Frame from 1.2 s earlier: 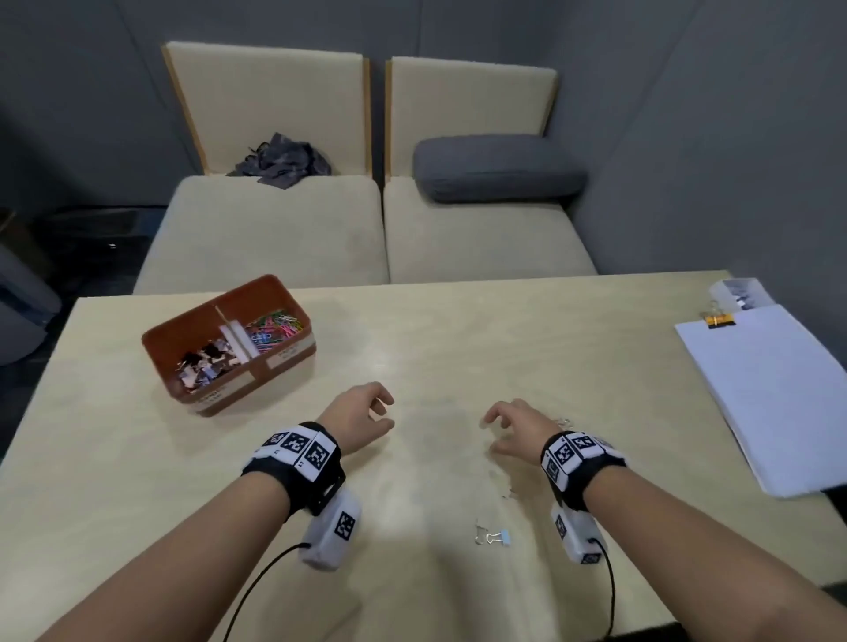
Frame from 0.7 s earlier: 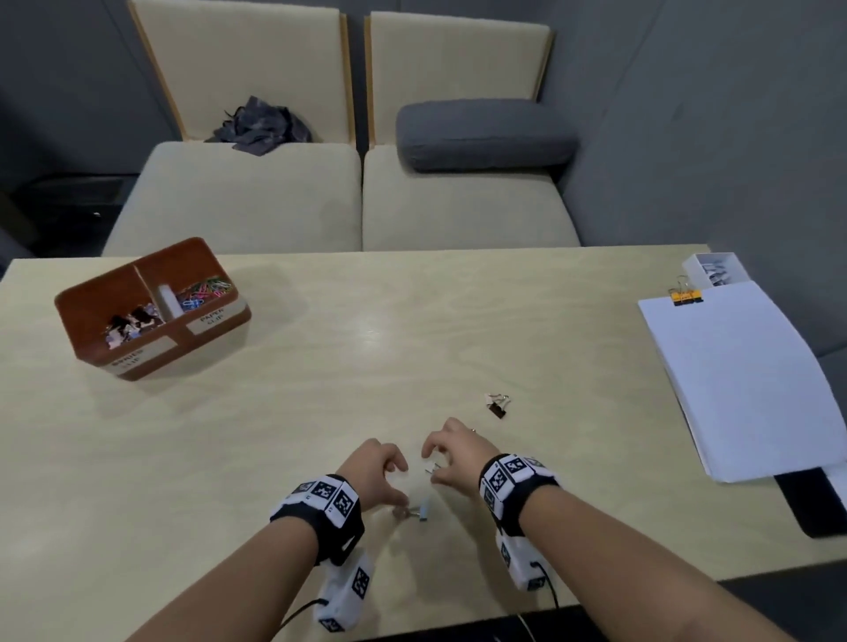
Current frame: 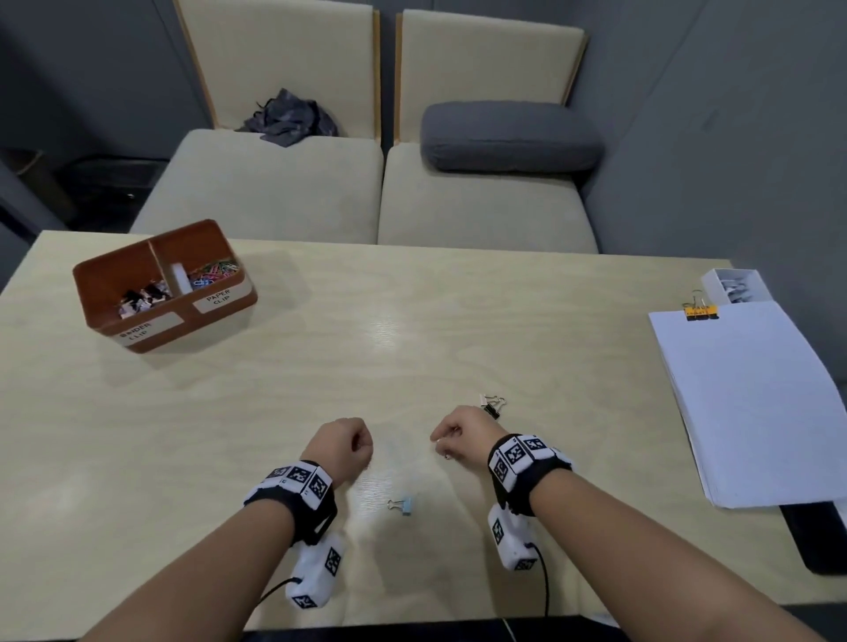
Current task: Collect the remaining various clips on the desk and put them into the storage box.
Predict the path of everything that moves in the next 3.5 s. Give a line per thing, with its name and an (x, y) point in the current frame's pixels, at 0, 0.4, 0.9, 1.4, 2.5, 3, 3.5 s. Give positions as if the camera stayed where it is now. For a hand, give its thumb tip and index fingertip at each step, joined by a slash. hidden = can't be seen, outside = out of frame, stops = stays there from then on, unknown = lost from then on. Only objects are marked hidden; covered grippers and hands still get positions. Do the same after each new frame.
light blue binder clip: (402, 506) (402, 506) (402, 506) (394, 474) hidden hidden hidden
black binder clip: (491, 410) (491, 410) (491, 410) (487, 412) (480, 425) (498, 412) hidden
pale binder clip with wire handles: (495, 400) (495, 400) (495, 400) (477, 411) (467, 413) (471, 413) (379, 375)
small white binder clip: (447, 455) (472, 444) hidden hidden hidden hidden hidden
small silvery clip: (382, 465) (379, 444) hidden hidden hidden hidden hidden
left hand: (365, 448)/(367, 450) (377, 431)/(385, 433) (415, 510)/(415, 475) (404, 488)/(403, 477) (436, 403)/(418, 409) (472, 420)/(464, 407) (388, 378)/(370, 395)
right hand: (441, 445)/(434, 441) (447, 422)/(446, 428) (484, 424)/(487, 392) (474, 421)/(480, 409) (471, 442)/(482, 421) (482, 417)/(483, 416) (436, 407)/(436, 411)

